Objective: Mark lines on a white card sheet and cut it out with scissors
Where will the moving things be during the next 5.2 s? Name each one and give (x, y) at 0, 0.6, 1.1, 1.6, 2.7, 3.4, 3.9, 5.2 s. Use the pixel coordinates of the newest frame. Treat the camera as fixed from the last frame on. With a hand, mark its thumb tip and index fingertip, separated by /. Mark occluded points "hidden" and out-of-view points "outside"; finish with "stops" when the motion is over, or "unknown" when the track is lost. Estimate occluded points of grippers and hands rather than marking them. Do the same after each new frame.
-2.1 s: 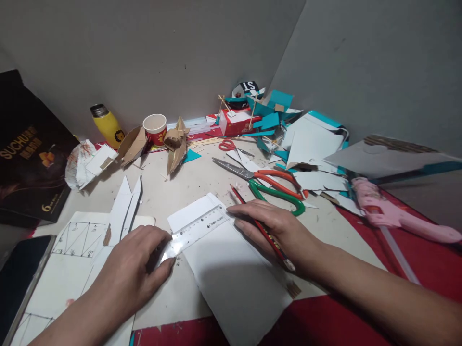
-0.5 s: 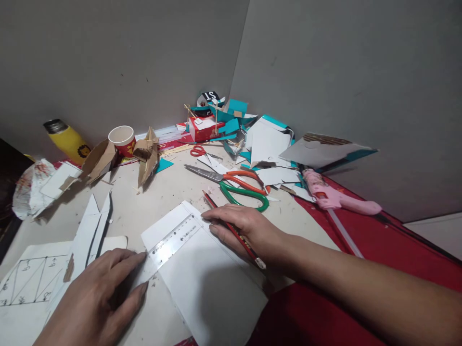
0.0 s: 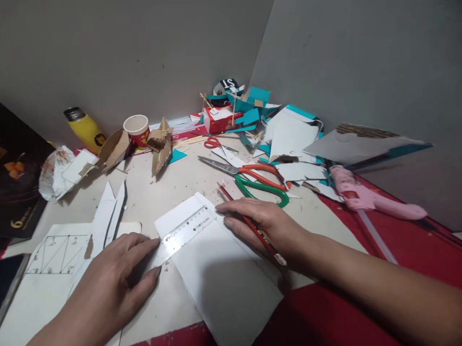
clear plastic ruler: (177, 238) (176, 241) (172, 242) (167, 247) (175, 242) (168, 249) stops
red pencil: (250, 224) (250, 224) (268, 215) (345, 204) (227, 171) (180, 193) (177, 199) (180, 200)
left hand: (155, 270)/(162, 245) (155, 269)/(163, 245) (159, 282)/(164, 250) (192, 321)/(188, 262) (165, 267)/(167, 251) (156, 262)/(168, 259) stops
right hand: (227, 218)/(215, 214) (230, 215)/(214, 211) (238, 209)/(219, 200) (254, 208)/(255, 203) (193, 192)/(197, 196) (164, 223)/(168, 225) (165, 230)/(168, 233) (164, 229)/(169, 234)

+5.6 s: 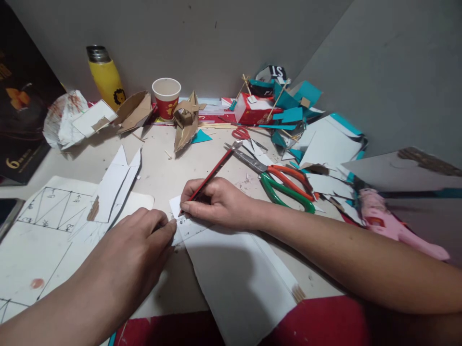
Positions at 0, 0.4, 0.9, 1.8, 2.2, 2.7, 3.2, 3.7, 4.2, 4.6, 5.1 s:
clear plastic ruler: (180, 232) (180, 232) (183, 227) (176, 200) (184, 198) (184, 199) (189, 189) (240, 195) (217, 186) (222, 183) (222, 183)
red pencil: (209, 179) (211, 179) (232, 150) (290, 153) (288, 158) (292, 157) (331, 154) (306, 168) (266, 189) (321, 241) (310, 274)
left hand: (168, 241)/(179, 237) (168, 244)/(178, 239) (167, 243)/(181, 227) (162, 213)/(165, 201) (162, 212)/(171, 200) (164, 211)/(172, 200) (166, 212)/(166, 201) (178, 149)/(175, 148) (182, 193)/(183, 192) (183, 189)/(183, 190) (186, 193)/(187, 193)
right hand: (185, 208)/(188, 214) (185, 207)/(188, 214) (194, 173)/(198, 178) (249, 163)/(254, 172) (251, 166)/(256, 175) (254, 166)/(259, 174) (271, 149)/(258, 152) (235, 164)/(219, 169) (223, 182)/(210, 186) (263, 206)/(248, 195) (254, 233)/(240, 232)

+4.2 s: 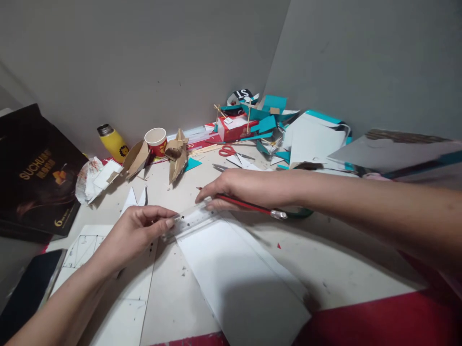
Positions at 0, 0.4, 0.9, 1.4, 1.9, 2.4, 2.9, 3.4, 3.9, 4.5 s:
clear plastic ruler: (206, 210) (211, 206) (213, 205) (214, 207) (214, 207) (213, 207) (211, 208) stops
red pencil: (245, 205) (280, 247) (296, 281) (289, 278) (289, 275) (320, 230) (303, 194) (271, 199) (268, 199) (268, 201)
left hand: (177, 222)/(180, 220) (179, 219)/(181, 218) (184, 221)/(187, 220) (185, 222)/(188, 220) (185, 222)/(188, 221) (185, 221)/(189, 219) stops
right hand: (208, 206)/(201, 211) (237, 223)/(220, 217) (245, 248)/(231, 249) (243, 246)/(230, 248) (243, 246)/(228, 242) (267, 195)/(253, 179) (243, 202)/(236, 207) (230, 212)/(232, 213) (229, 212)/(230, 213) (229, 213)/(229, 215)

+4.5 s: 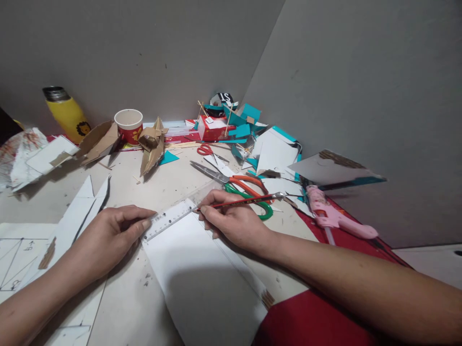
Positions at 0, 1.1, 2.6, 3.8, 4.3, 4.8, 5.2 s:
clear plastic ruler: (183, 209) (183, 209) (181, 207) (155, 197) (155, 196) (156, 198) (177, 199)
red pencil: (240, 203) (240, 202) (262, 206) hidden hidden (276, 291) (333, 291)
white card sheet: (203, 278) (203, 278) (203, 278) hidden hidden (190, 258) (190, 258)
left hand: (155, 221)/(161, 220) (156, 221)/(163, 216) (155, 218)/(157, 218) (131, 210)/(139, 207) (130, 210)/(138, 207) (134, 212)/(138, 209) (142, 215)/(149, 212)
right hand: (202, 213)/(202, 215) (201, 212)/(202, 215) (212, 194)/(204, 198) unknown

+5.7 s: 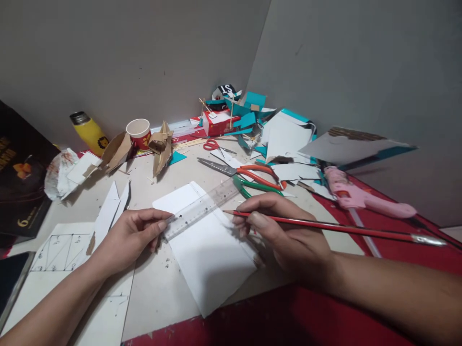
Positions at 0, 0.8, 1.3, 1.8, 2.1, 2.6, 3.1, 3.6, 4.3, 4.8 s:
red pencil: (334, 228) (321, 218) (303, 187) (265, 187) (276, 175) (297, 200) (275, 231) (274, 234) (277, 231) (277, 231)
green and orange handled scissors: (240, 175) (240, 175) (239, 172) (238, 173) (251, 161) (249, 166) stops
right hand: (248, 213)/(239, 212) (247, 208)/(236, 206) (262, 169)/(258, 165) (261, 181)/(258, 181) (273, 169)/(270, 172) (264, 176)/(254, 175) (243, 209)/(232, 207) (240, 212)/(231, 211) (242, 209)/(233, 205) (242, 208)/(232, 205)

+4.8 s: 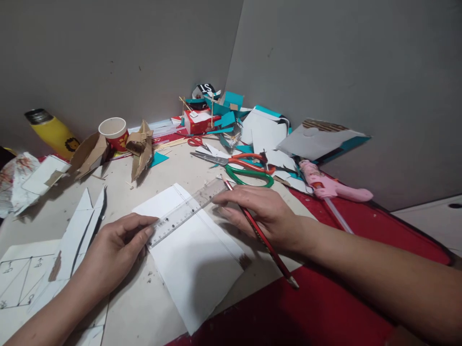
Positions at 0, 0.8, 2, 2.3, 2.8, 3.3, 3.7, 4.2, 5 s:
clear plastic ruler: (188, 210) (189, 210) (183, 215) (183, 216) (182, 216) (182, 216) (183, 216) (183, 216) (178, 214)
red pencil: (260, 233) (255, 229) (205, 240) (205, 241) (207, 243) (206, 243) (206, 243) (206, 242) (211, 223)
right hand: (225, 211)/(215, 208) (227, 204)/(212, 197) (166, 254)/(165, 261) (165, 254)/(164, 259) (167, 254)/(165, 261) (168, 255)/(165, 260) (168, 255)/(165, 261) (168, 254)/(164, 259) (164, 237)/(163, 240)

